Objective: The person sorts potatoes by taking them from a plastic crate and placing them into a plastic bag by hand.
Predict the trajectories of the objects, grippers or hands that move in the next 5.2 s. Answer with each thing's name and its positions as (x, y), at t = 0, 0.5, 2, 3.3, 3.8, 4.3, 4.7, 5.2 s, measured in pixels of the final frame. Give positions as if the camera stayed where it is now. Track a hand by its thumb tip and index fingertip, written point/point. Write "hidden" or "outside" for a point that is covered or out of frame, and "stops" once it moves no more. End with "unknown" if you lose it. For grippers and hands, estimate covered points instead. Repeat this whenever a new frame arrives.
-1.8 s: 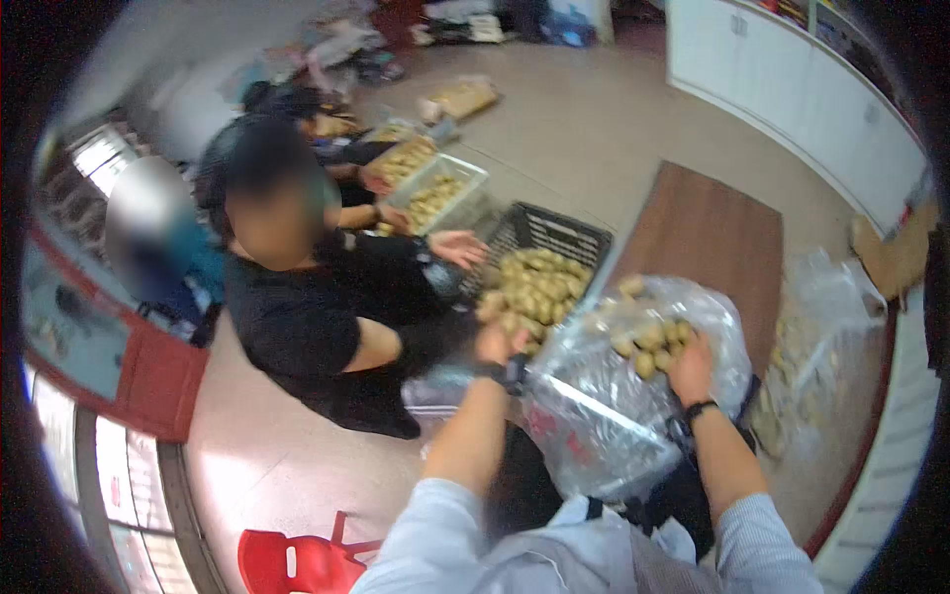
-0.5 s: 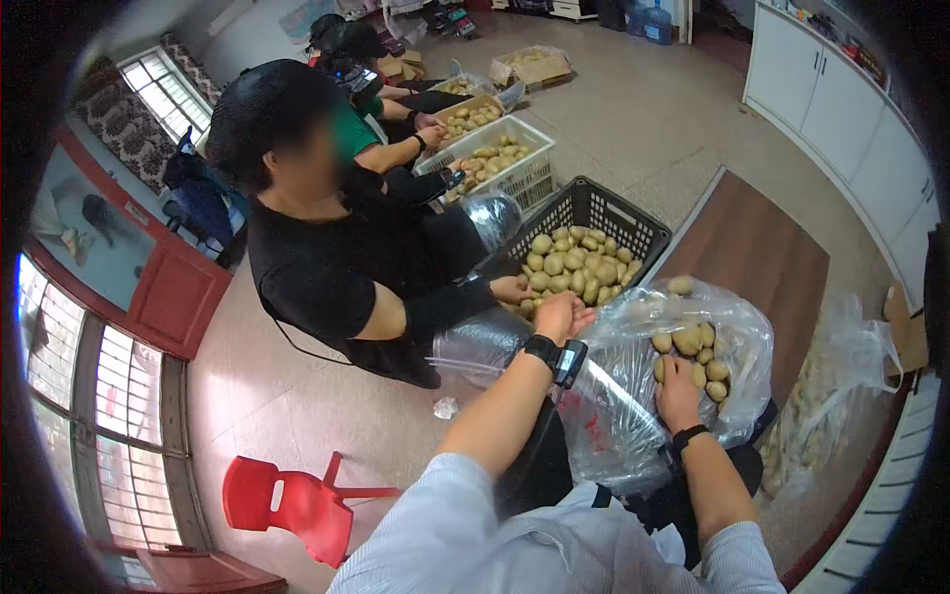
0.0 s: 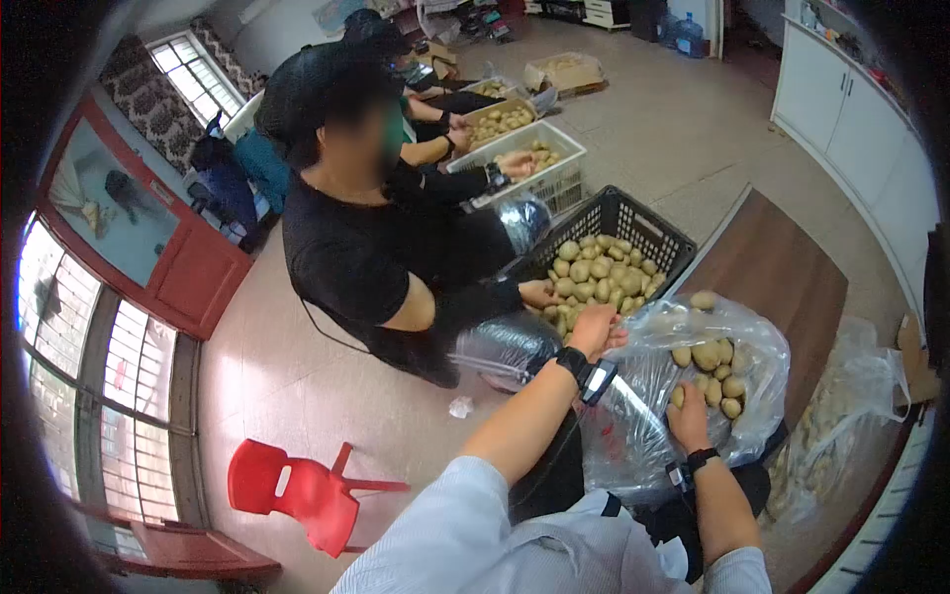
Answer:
small yellow potato: (678, 396) (665, 361) (590, 314) hidden hidden hidden hidden hidden
small yellow potato: hidden hidden (686, 399) (654, 361) (635, 338) (581, 308) hidden hidden
left hand: (612, 308)/(614, 309) (655, 333)/(652, 343) (587, 303)/(592, 305) (656, 342)/(656, 355) (635, 324)/(640, 332) (585, 305)/(581, 305) (589, 311)/(582, 315) (649, 340)/(647, 333)
right hand: (675, 405)/(683, 383) (669, 356)/(660, 364) (691, 409)/(690, 395) (654, 364)/(652, 373) (671, 387)/(673, 388) (733, 394)/(743, 397) (741, 390)/(748, 394) (752, 400)/(757, 399)

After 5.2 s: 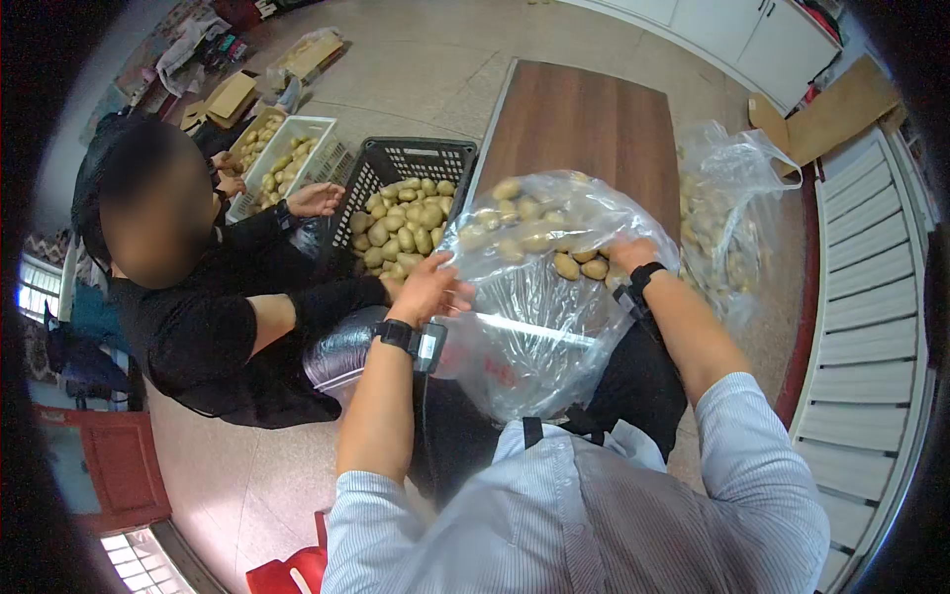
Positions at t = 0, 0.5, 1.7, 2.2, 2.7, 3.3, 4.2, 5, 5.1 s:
small yellow potato: (567, 266) (567, 266) (567, 266) (567, 266) (515, 310) (514, 295) (470, 291) (402, 261) (394, 263)
left hand: (454, 265)/(453, 258) (460, 261)/(455, 242) (454, 254)/(448, 235) (451, 258)/(446, 244) (444, 262)/(444, 255) (439, 249)/(455, 264) (485, 264)/(492, 264) (394, 252)/(401, 246) (389, 255)/(396, 250)
right hand: (611, 252)/(617, 248) (639, 210)/(643, 211) (582, 246)/(603, 228) (562, 264)/(592, 241) (544, 310)/(538, 298) (527, 286)/(534, 277) (495, 277)/(495, 265) (549, 292)/(544, 273) (548, 295)/(540, 272)

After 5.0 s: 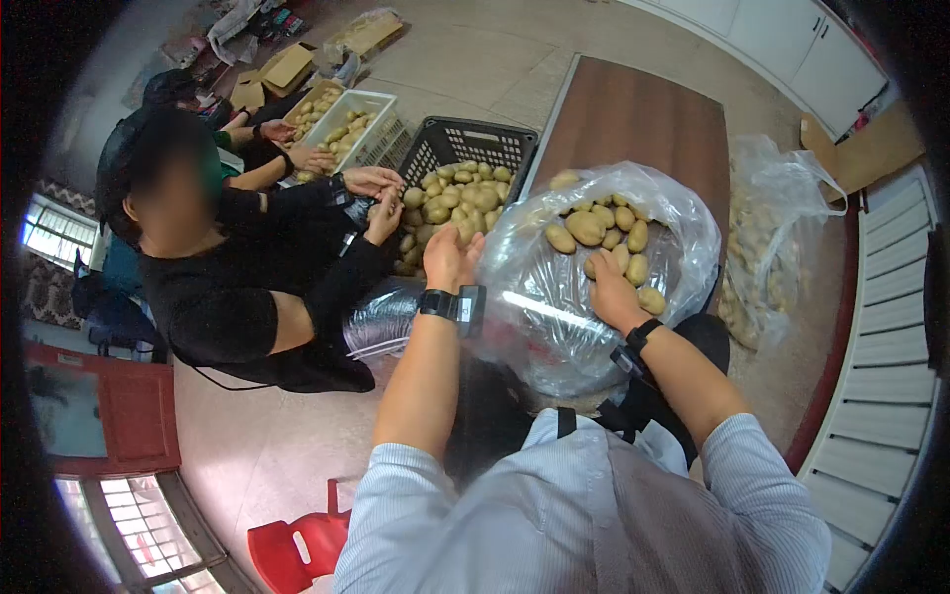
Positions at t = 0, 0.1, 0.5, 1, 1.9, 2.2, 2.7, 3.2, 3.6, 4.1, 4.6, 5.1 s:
small yellow potato: (463, 232) (454, 233) (439, 248) (447, 254) hidden hidden hidden hidden hidden hidden hidden hidden
small yellow potato: (594, 266) (591, 270) (588, 279) (588, 290) (566, 276) (545, 269) (535, 281) (482, 242) (447, 249) (444, 253) (441, 254) (428, 240)
left hand: (451, 226)/(458, 222) (445, 229)/(452, 225) (459, 250)/(438, 257) (454, 262)/(435, 265) (500, 236)/(505, 241) (527, 245)/(528, 250) (546, 255)/(546, 263) (469, 223)/(482, 228) (432, 232)/(445, 239) (430, 238)/(441, 244) (428, 237)/(439, 228) (429, 238)/(433, 236)
right hand: (598, 284)/(595, 265) (597, 287)/(592, 263) (594, 295)/(587, 279) (593, 303)/(585, 286) (564, 282)/(558, 269) (549, 261)/(542, 266) (545, 276)/(544, 269) (567, 275)/(568, 261) (604, 280)/(611, 254) (612, 280)/(614, 253) (618, 281)/(616, 261) (605, 286)/(598, 275)

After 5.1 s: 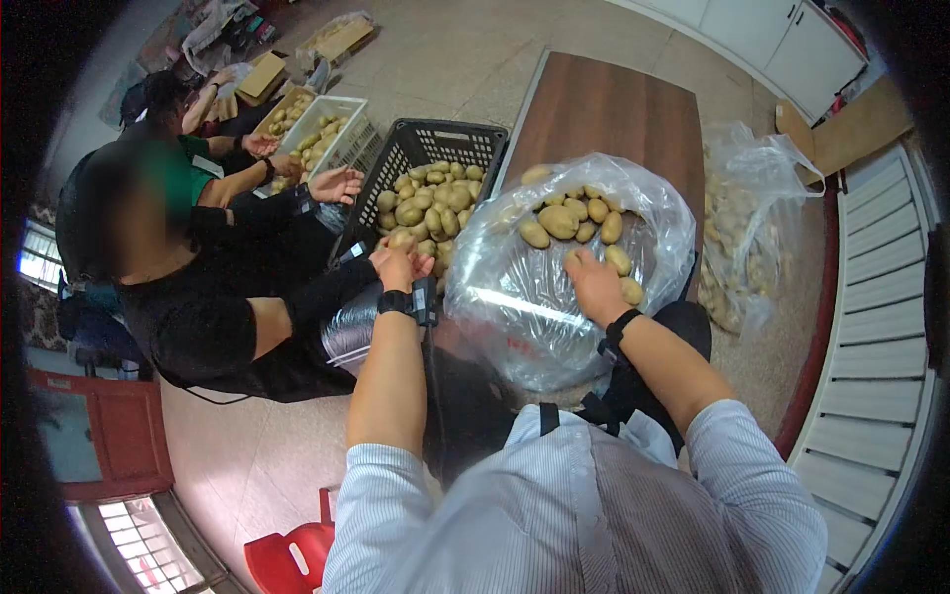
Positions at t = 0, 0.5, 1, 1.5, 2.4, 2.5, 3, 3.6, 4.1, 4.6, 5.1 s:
oblong yellow potato: (579, 260) (572, 262) (543, 272) (519, 274) (443, 237) (434, 241) hidden hidden hidden hidden hidden
small yellow potato: (599, 281) (599, 281) (599, 281) (599, 281) (592, 274) (587, 276) (579, 273) (551, 273) (511, 261) (458, 234) (423, 248)
left hand: (402, 240)/(406, 237) (449, 234)/(454, 234) (484, 245)/(483, 248) (520, 265)/(519, 259) (439, 231)/(444, 232) (433, 236)/(435, 239) (437, 262)/(429, 250) (463, 238)/(467, 237) (510, 250)/(515, 255) (456, 228)/(460, 225) (434, 248)/(422, 247)
right hand: (580, 278)/(573, 267) (578, 281)/(573, 271) (546, 283)/(549, 259) (516, 278)/(513, 274) (590, 288)/(587, 270) (587, 290)/(583, 277) (579, 289)/(574, 272) (546, 270)/(545, 272) (520, 261)/(515, 259) (604, 254)/(608, 241) (603, 263)/(604, 254)

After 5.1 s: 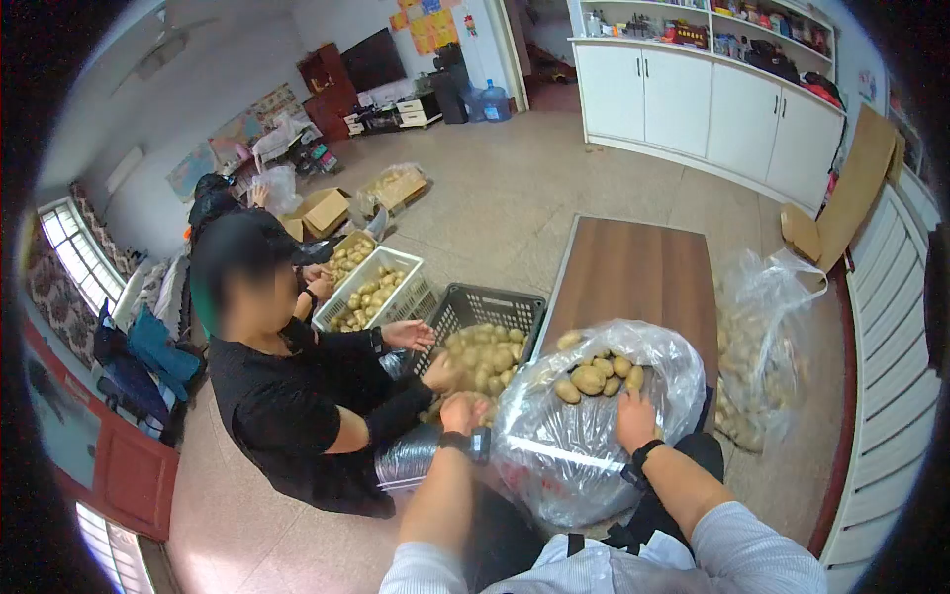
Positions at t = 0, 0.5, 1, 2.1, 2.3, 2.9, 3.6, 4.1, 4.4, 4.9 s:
oval yellow potato: (632, 404) (628, 402) (606, 415) (564, 424) (563, 424) (510, 387) (466, 400) hidden hidden hidden
oval yellow potato: (650, 432) (650, 432) (650, 432) (650, 432) (650, 432) (652, 431) (641, 416) (626, 422) (612, 424) (596, 429)
left hand: (481, 401)/(471, 400) (484, 405)/(467, 409) (478, 407)/(466, 410) (564, 408)/(565, 412) (565, 412)/(565, 411) (508, 383)/(512, 379) (466, 398)/(467, 394) (473, 397)/(470, 394) (473, 404)/(463, 399) (464, 392)/(465, 390)
right hand: (624, 411)/(626, 403) (624, 419)/(623, 407) (608, 426)/(606, 410) (565, 415)/(563, 420) (566, 416)/(566, 421) (615, 427)/(622, 407) (622, 429)/(626, 405) (621, 433)/(625, 421) (608, 437)/(615, 420) (591, 432)/(596, 440)

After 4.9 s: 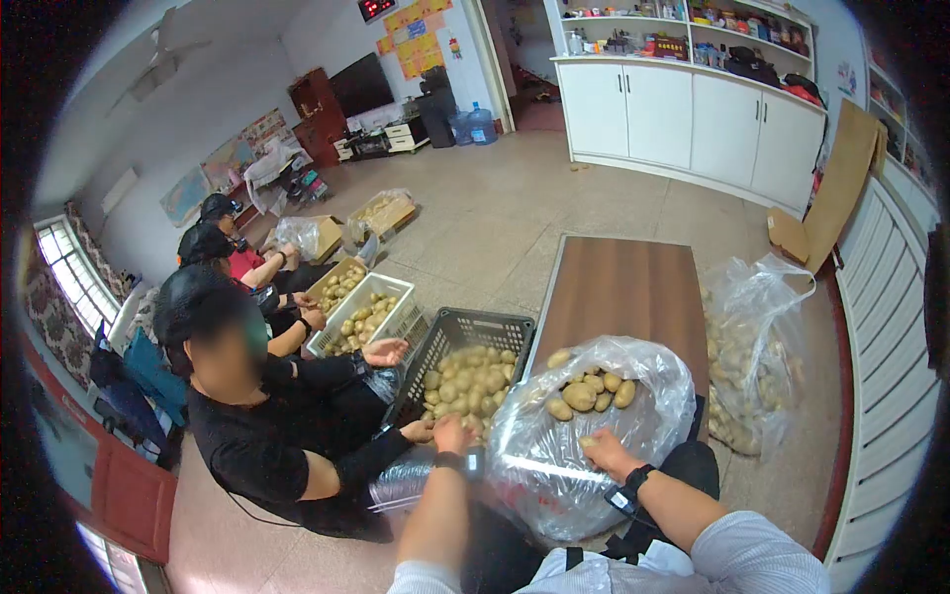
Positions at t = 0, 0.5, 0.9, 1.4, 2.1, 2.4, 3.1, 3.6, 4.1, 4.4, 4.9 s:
oval yellow potato: (589, 444) (552, 438) (529, 431) (511, 415) (457, 419) (456, 419) hidden hidden hidden hidden hidden
large yellow potato: (579, 396) (579, 396) (579, 396) (579, 396) (579, 396) (576, 394) (591, 416) (590, 438) (585, 437) (545, 433) (508, 425)
left hand: (456, 413)/(458, 412) (510, 416)/(512, 420) (529, 418)/(533, 426) (508, 413)/(515, 411) (454, 413)/(460, 413) (455, 419)/(459, 417) (463, 416)/(465, 412) (476, 417)/(480, 416) (487, 417)/(491, 418) (502, 417)/(505, 421) (493, 406)/(509, 412)
right hand: (583, 447)/(589, 454) (554, 439)/(553, 450) (535, 429)/(537, 441) (549, 433)/(550, 425) (589, 429)/(589, 408) (582, 412)/(575, 389) (589, 425)/(584, 413) (589, 453)/(583, 431) (580, 436)/(583, 427) (548, 427)/(538, 423) (531, 416)/(527, 430)

